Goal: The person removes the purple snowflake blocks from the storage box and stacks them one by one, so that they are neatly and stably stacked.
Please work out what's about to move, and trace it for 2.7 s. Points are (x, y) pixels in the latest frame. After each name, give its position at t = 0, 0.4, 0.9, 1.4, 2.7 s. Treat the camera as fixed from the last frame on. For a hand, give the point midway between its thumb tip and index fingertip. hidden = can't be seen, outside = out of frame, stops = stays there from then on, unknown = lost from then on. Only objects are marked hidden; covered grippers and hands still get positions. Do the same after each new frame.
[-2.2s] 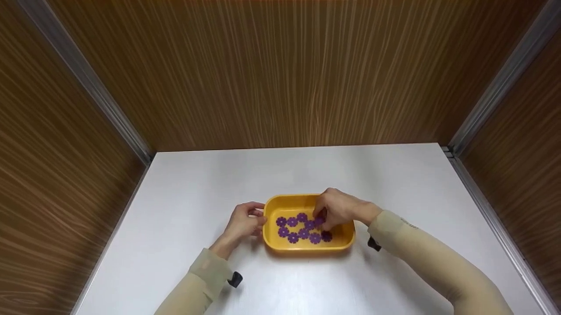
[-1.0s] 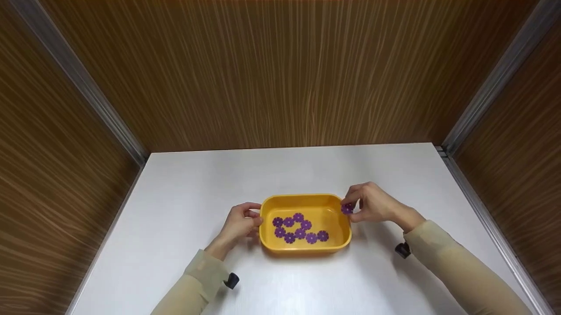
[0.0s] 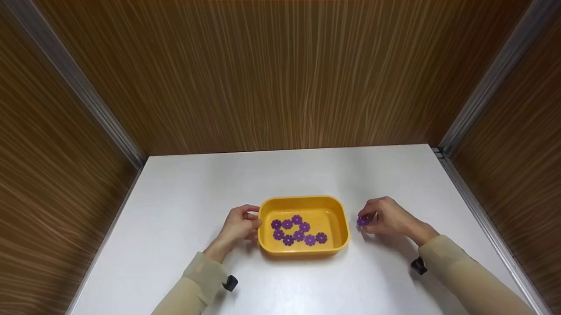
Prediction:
right hand: (366, 221) (369, 225) (369, 226) (368, 223) (347, 216)

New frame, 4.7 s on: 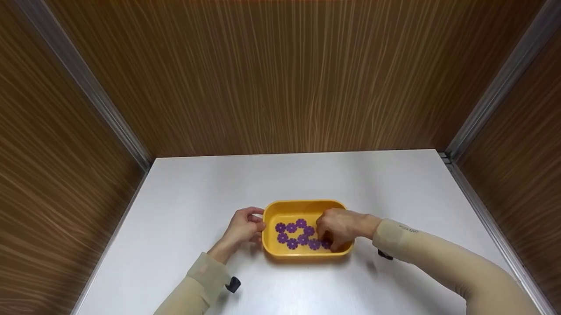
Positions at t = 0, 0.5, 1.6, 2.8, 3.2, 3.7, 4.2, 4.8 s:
purple snowflake block: (326, 243) (324, 242) (336, 223) (357, 222) (363, 221) (371, 226) stops
right hand: (329, 245) (327, 242) (338, 224) (359, 223) (366, 222) (374, 225) (375, 230) (374, 231)

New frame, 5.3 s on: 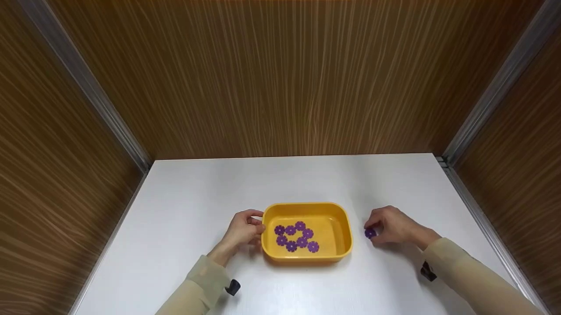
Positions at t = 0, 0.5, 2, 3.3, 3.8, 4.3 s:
purple snowflake block: (313, 247) (313, 247) (313, 247) (314, 247) (315, 244) (318, 235)
right hand: (373, 234) (371, 231) (331, 232) (316, 247) (318, 243) (321, 235)

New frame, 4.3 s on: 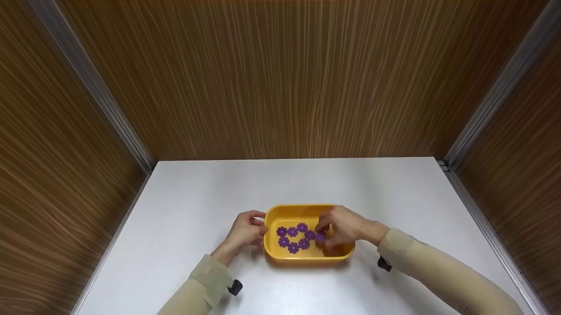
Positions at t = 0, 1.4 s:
purple snowflake block: (320, 237) (347, 230)
right hand: (323, 237) (348, 229)

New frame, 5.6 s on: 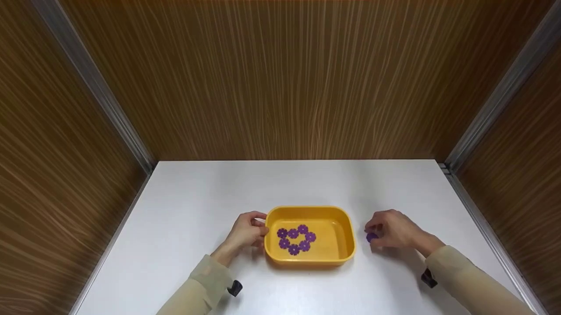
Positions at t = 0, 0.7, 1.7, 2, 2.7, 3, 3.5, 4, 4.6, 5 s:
right hand: (372, 234) (347, 227) (328, 230) (324, 231) (321, 234) (318, 237) (312, 237) (314, 241) (317, 239) (321, 235)

